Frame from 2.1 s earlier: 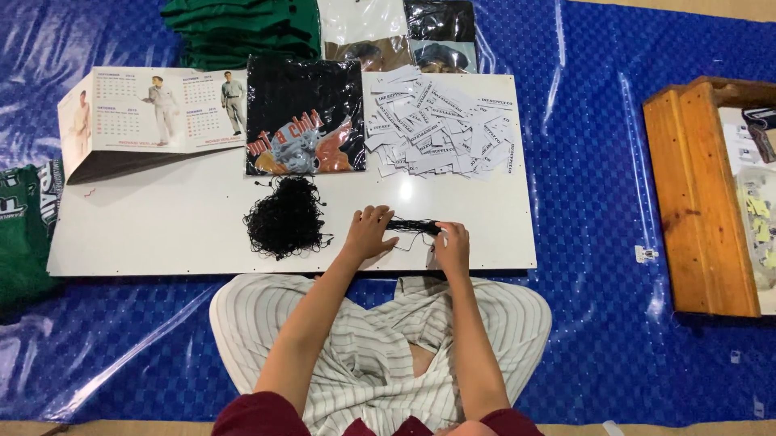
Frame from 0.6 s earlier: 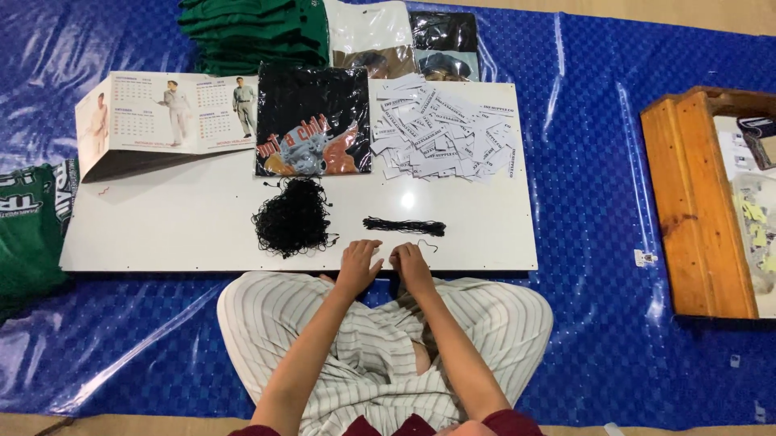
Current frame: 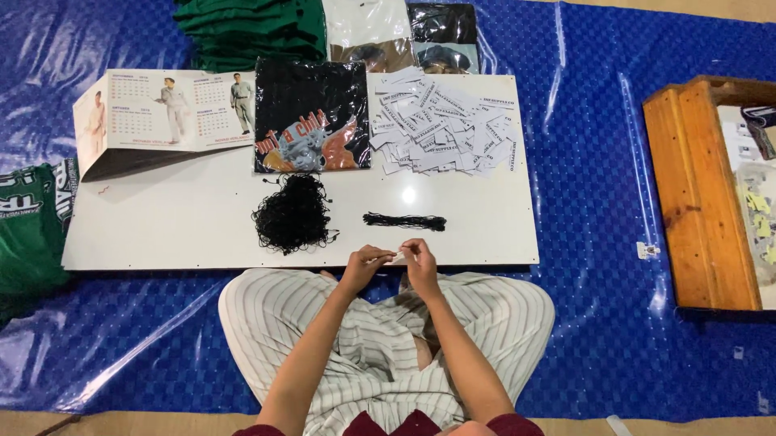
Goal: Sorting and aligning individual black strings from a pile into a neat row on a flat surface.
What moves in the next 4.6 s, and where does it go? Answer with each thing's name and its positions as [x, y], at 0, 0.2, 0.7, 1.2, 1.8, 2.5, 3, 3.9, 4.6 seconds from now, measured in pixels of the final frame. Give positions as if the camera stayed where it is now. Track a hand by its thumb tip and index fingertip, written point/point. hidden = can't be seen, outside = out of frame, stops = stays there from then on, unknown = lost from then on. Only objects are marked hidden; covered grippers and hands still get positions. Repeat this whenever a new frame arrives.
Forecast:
single black string: [398, 253] [406, 240] [406, 218] [405, 218] hidden hidden hidden hidden hidden
single black string: hidden hidden hidden hidden hidden hidden [378, 251] [402, 227] [408, 217]
left hand: [392, 257]/[395, 253] [382, 246]/[385, 242] [367, 219]/[371, 217] [370, 217]/[367, 216] [362, 212]/[361, 208] [346, 203]/[341, 201] [378, 256]/[374, 250] [362, 227]/[363, 225] [373, 216]/[370, 214]
right hand: [403, 245]/[404, 247] [430, 234]/[431, 229] [445, 220]/[446, 217] [443, 220]/[444, 218] [445, 222]/[448, 219] [449, 225]/[450, 221] [380, 254]/[381, 244] [445, 228]/[445, 229] [447, 219]/[448, 221]

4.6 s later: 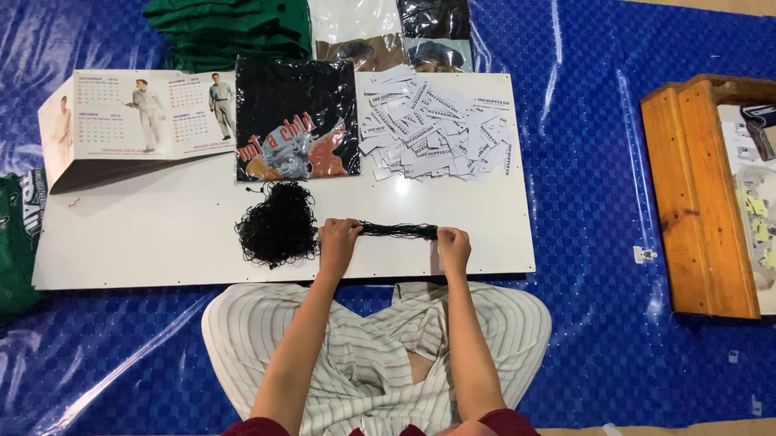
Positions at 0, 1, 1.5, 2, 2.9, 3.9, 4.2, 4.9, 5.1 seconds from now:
left hand: [363, 229]/[359, 226] [329, 229]/[325, 220] [295, 253]/[292, 247] [298, 251]/[295, 243] [308, 246]/[303, 240] [288, 231]/[293, 234] [368, 262]/[366, 260] [339, 248]/[342, 247] [330, 250]/[332, 248]
right hand: [440, 229]/[441, 231] [439, 234]/[445, 235] [440, 239]/[444, 237] [441, 242]/[445, 238] [441, 243]/[444, 238] [444, 242]/[453, 234] [405, 252]/[405, 244] [387, 263]/[384, 265] [388, 262]/[386, 264]

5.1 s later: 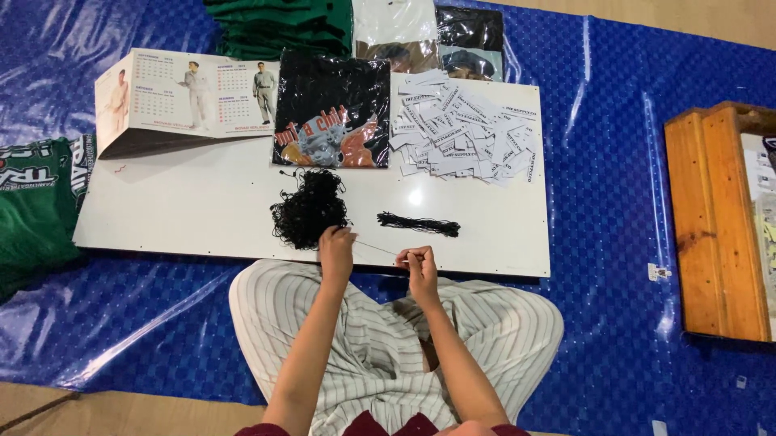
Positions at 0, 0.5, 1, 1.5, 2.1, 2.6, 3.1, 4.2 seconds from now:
tangled pile of black strings: [310, 211] [309, 208] [307, 209] [307, 211] [309, 209] [312, 209] [325, 215] [329, 214]
left hand: [352, 238]/[354, 237] [282, 205]/[286, 193] [296, 207]/[276, 190] [358, 227]/[351, 221] [334, 209]/[334, 210] [352, 220]/[349, 214] [311, 197]/[310, 206] [325, 199]/[330, 210]
right hand: [410, 253]/[408, 255] [416, 249]/[413, 247] [416, 250]/[414, 246] [355, 236]/[362, 221] [368, 231]/[368, 226] [373, 221]/[373, 214] [354, 233]/[355, 218] [365, 221]/[362, 219]

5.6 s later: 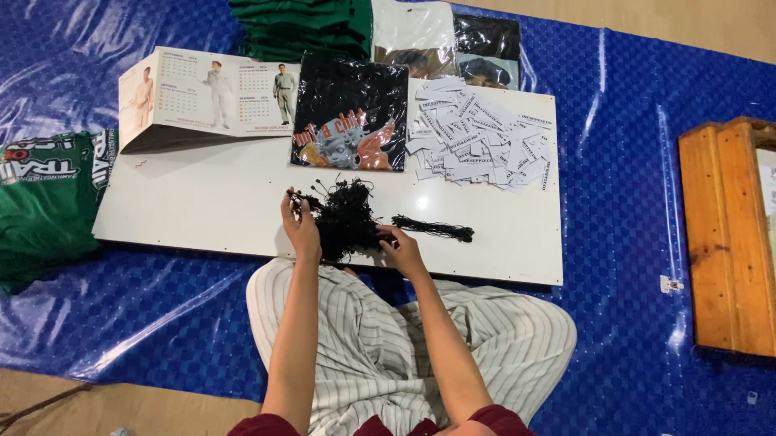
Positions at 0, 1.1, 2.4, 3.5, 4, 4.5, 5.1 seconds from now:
tangled pile of black strings: [343, 220] [348, 223] [330, 206] stops
single black string: hidden hidden hidden hidden [403, 248] [429, 233] [432, 227]
left hand: [303, 201]/[289, 190] [320, 209]/[319, 207] [309, 211]/[293, 207] [359, 215]/[361, 219] [414, 266]/[414, 262] [391, 231]/[391, 228] [396, 225]/[399, 221]
right hand: [378, 241]/[376, 226] [373, 232]/[376, 219] [436, 259]/[432, 251] [434, 260]/[430, 251] [417, 263]/[416, 260] [473, 241]/[472, 240] [467, 238]/[471, 238]

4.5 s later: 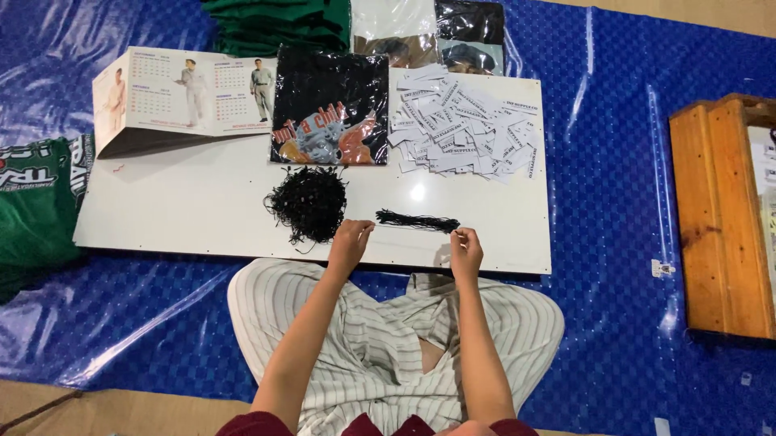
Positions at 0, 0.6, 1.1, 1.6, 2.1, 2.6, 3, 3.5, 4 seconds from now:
single black string: hidden hidden hidden hidden hidden hidden hidden [395, 252] [410, 235]
left hand: [374, 227]/[373, 224] [379, 221]/[382, 216] [381, 220]/[379, 214] [357, 205]/[352, 197] [347, 235]/[338, 225] [362, 242]/[359, 237] [372, 248]/[370, 246] [394, 255]/[395, 252] [371, 236]/[371, 230]
right hand: [457, 233]/[456, 233] [452, 230]/[457, 230] [453, 230]/[457, 229] [455, 229]/[462, 225] [454, 232]/[461, 226] [460, 236]/[464, 228] [430, 243]/[428, 239] [396, 254]/[397, 249] [455, 237]/[455, 237]

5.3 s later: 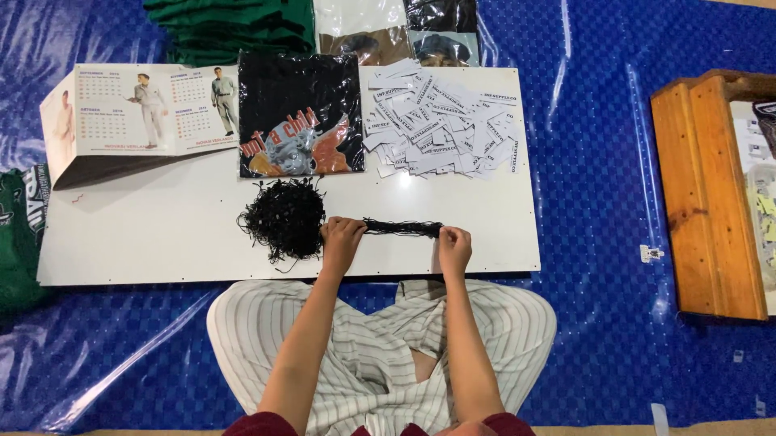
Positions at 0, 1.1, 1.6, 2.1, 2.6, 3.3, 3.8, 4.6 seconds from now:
single black string: hidden hidden [255, 206] [354, 249] [366, 247] [400, 235] [404, 225] [403, 225]
left hand: [367, 228]/[364, 225] [289, 207]/[286, 203] [243, 210]/[241, 206] [356, 248]/[356, 242] [381, 266]/[383, 261] [361, 237]/[362, 234] [366, 227]/[364, 225] [366, 225]/[363, 220]
right hand: [443, 230]/[443, 230] [446, 232]/[449, 228] [446, 233]/[450, 228] [414, 251]/[411, 244] [382, 265]/[386, 261] [443, 238]/[442, 236] [445, 232]/[447, 226] [443, 232]/[446, 226]

